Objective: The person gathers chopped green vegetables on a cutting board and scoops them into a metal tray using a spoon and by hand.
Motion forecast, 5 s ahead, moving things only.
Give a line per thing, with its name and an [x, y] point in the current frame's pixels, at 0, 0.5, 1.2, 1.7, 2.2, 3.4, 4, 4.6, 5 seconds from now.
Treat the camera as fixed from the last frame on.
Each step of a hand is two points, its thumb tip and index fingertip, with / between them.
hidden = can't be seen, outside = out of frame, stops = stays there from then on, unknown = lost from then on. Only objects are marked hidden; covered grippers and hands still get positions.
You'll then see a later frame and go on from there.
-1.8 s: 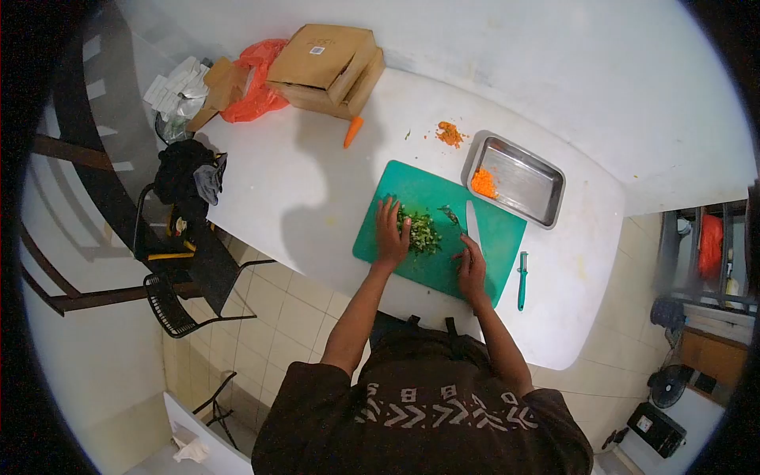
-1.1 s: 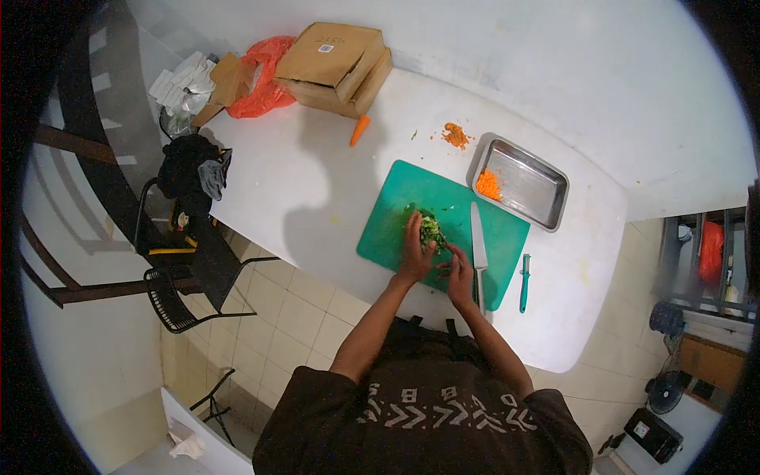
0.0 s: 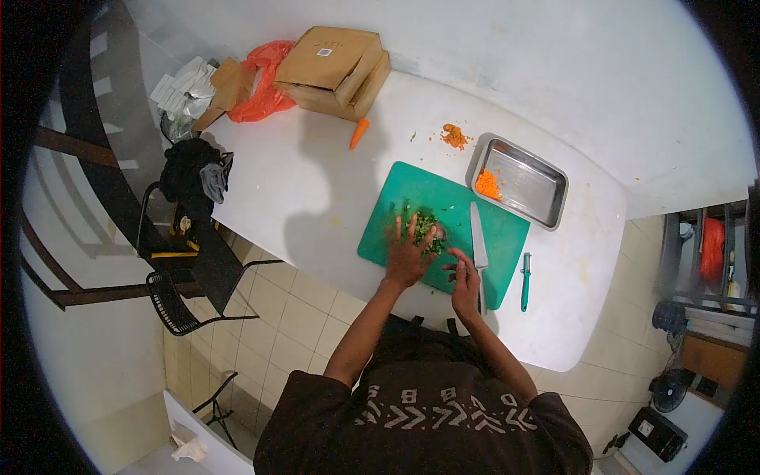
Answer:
metal spoon: [442, 241] [443, 241] [441, 242] [436, 245] [432, 246] [437, 240] [441, 243] [431, 252] [431, 251]
left hand: [438, 253]/[434, 226] [437, 254]/[436, 230] [435, 249]/[428, 223] [392, 225]/[408, 220] [382, 224]/[408, 219] [384, 229]/[414, 224] [384, 226]/[411, 219] [376, 220]/[403, 209] [375, 222]/[400, 212]
right hand: [460, 262]/[452, 250] [457, 261]/[451, 248] [455, 262]/[448, 249] [451, 268]/[446, 253] [448, 269]/[441, 257] [456, 256]/[447, 245] [461, 274]/[452, 259] [447, 278]/[442, 267] [447, 276]/[442, 265]

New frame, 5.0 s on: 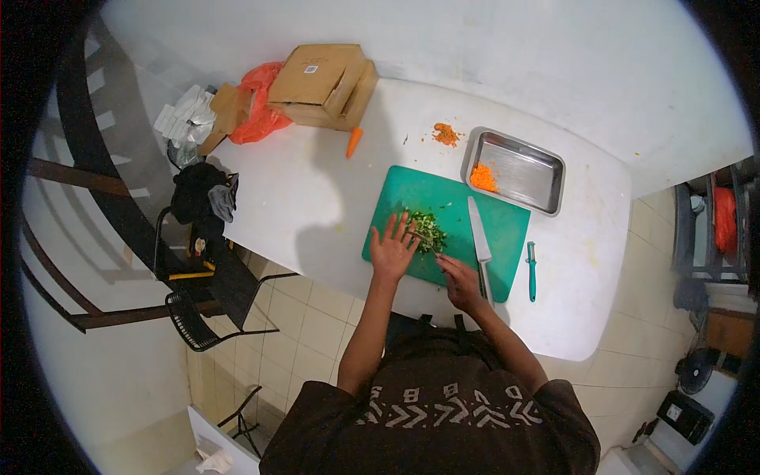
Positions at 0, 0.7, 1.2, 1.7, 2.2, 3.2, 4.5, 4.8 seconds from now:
metal spoon: [427, 247] [450, 232] [434, 221] [436, 216] [441, 243] [454, 228] [437, 212] [439, 230]
left hand: [373, 224]/[396, 213] [416, 222]/[402, 204] [415, 239]/[394, 221] [431, 239]/[401, 213] [442, 235]/[416, 212] [431, 242]/[406, 220] [428, 222]/[411, 200] [426, 239]/[414, 212]
right hand: [446, 270]/[439, 260] [464, 245]/[460, 235] [449, 234]/[443, 225] [454, 223]/[446, 218] [446, 255]/[444, 247] [466, 257]/[466, 239] [453, 233]/[447, 217] [455, 245]/[447, 231]

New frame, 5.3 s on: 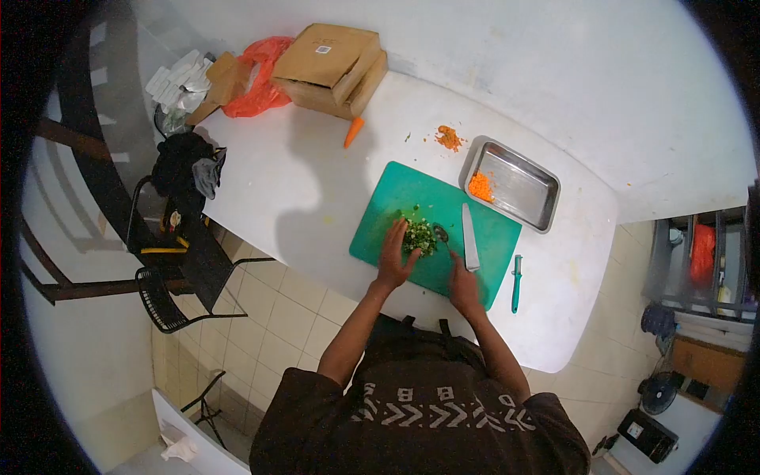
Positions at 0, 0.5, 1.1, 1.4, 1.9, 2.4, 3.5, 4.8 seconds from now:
metal spoon: [445, 242] [430, 247] [437, 209] [435, 228] [441, 213] [435, 248] [434, 250] [428, 242]
left hand: [420, 249]/[404, 221] [427, 245]/[408, 216] [413, 226]/[410, 219] [408, 224]/[408, 219] [403, 225]/[403, 217] [418, 242]/[409, 222] [398, 239]/[399, 232] [413, 238]/[415, 221]
right hand: [454, 271]/[453, 253] [434, 262]/[433, 244] [454, 238]/[448, 219] [443, 245]/[434, 228] [453, 239]/[450, 220] [444, 260]/[439, 245] [442, 272]/[438, 250] [438, 268]/[434, 244]

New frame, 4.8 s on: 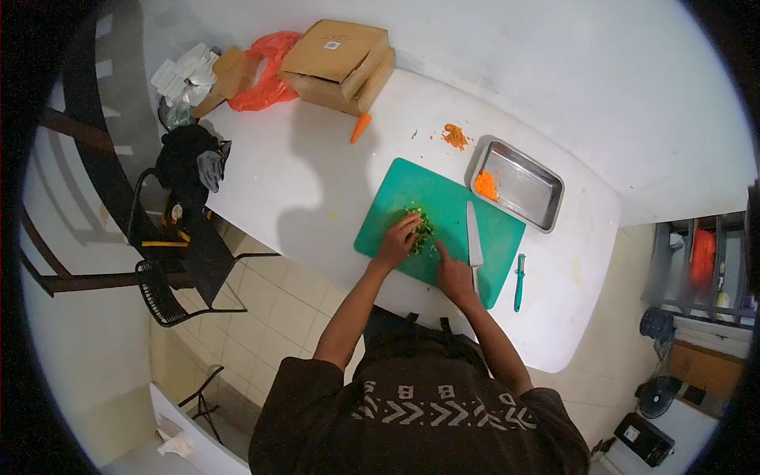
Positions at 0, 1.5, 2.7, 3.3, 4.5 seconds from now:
metal spoon: [433, 239] [433, 244] [449, 234] [430, 253] [435, 232]
left hand: [419, 234]/[421, 218] [433, 256]/[431, 231] [408, 240]/[402, 227] [429, 237]/[411, 212] [421, 234]/[408, 210]
right hand: [442, 265]/[439, 241] [443, 262]/[441, 246] [455, 264]/[456, 244] [432, 258]/[432, 241] [443, 243]/[436, 228]

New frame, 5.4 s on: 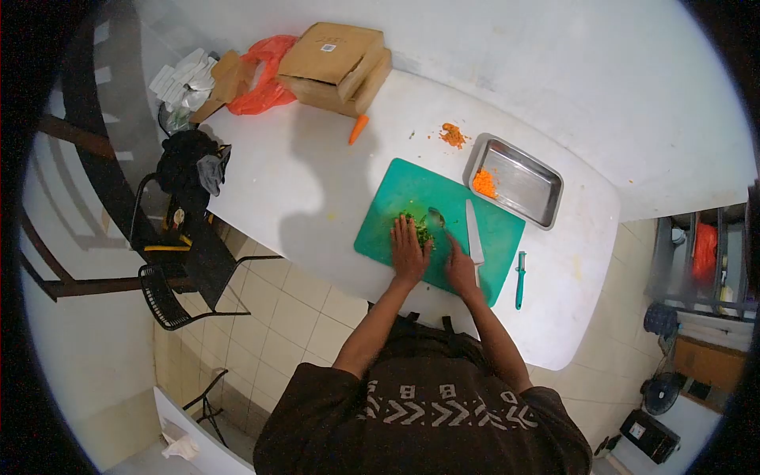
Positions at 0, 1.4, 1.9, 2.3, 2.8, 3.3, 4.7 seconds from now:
metal spoon: [443, 227] [438, 244] [435, 248] [457, 235] [463, 238] [469, 237] [416, 254]
left hand: [432, 239]/[409, 217] [427, 246]/[427, 225] [427, 252]/[422, 229] [398, 231]/[396, 225] [401, 232]/[405, 229] [405, 236]/[405, 235] [423, 224]/[427, 220]
right hand: [448, 257]/[450, 234] [443, 260]/[440, 246] [444, 267]/[442, 252] [461, 258]/[463, 243] [469, 265]/[469, 250] [476, 266]/[479, 249] [417, 259]/[419, 248]

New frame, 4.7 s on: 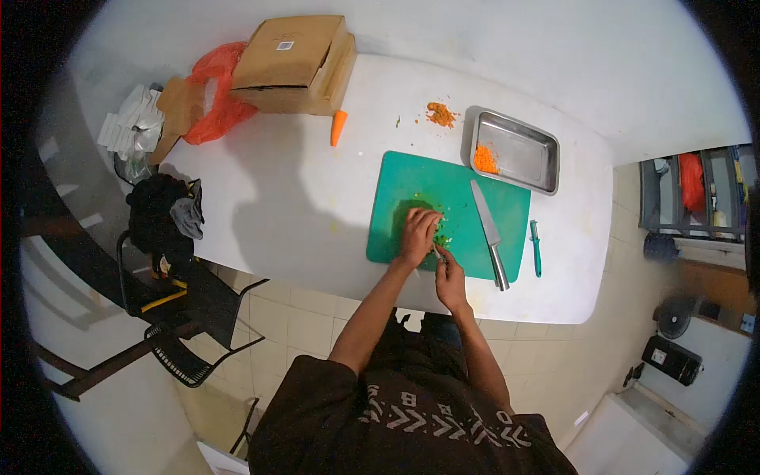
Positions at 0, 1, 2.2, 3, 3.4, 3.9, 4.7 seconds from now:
metal spoon: [437, 252] [459, 241] [534, 184] stops
left hand: [437, 219]/[439, 214] [431, 223]/[431, 212] [518, 162]/[525, 158] [520, 160]/[522, 155] [518, 166]/[517, 160] [512, 167]/[515, 164] [505, 164]/[508, 158]
right hand: [439, 257]/[438, 245] [472, 251]/[465, 241] [544, 197]/[538, 187] [546, 197]/[540, 186] [550, 196]/[543, 187] stops

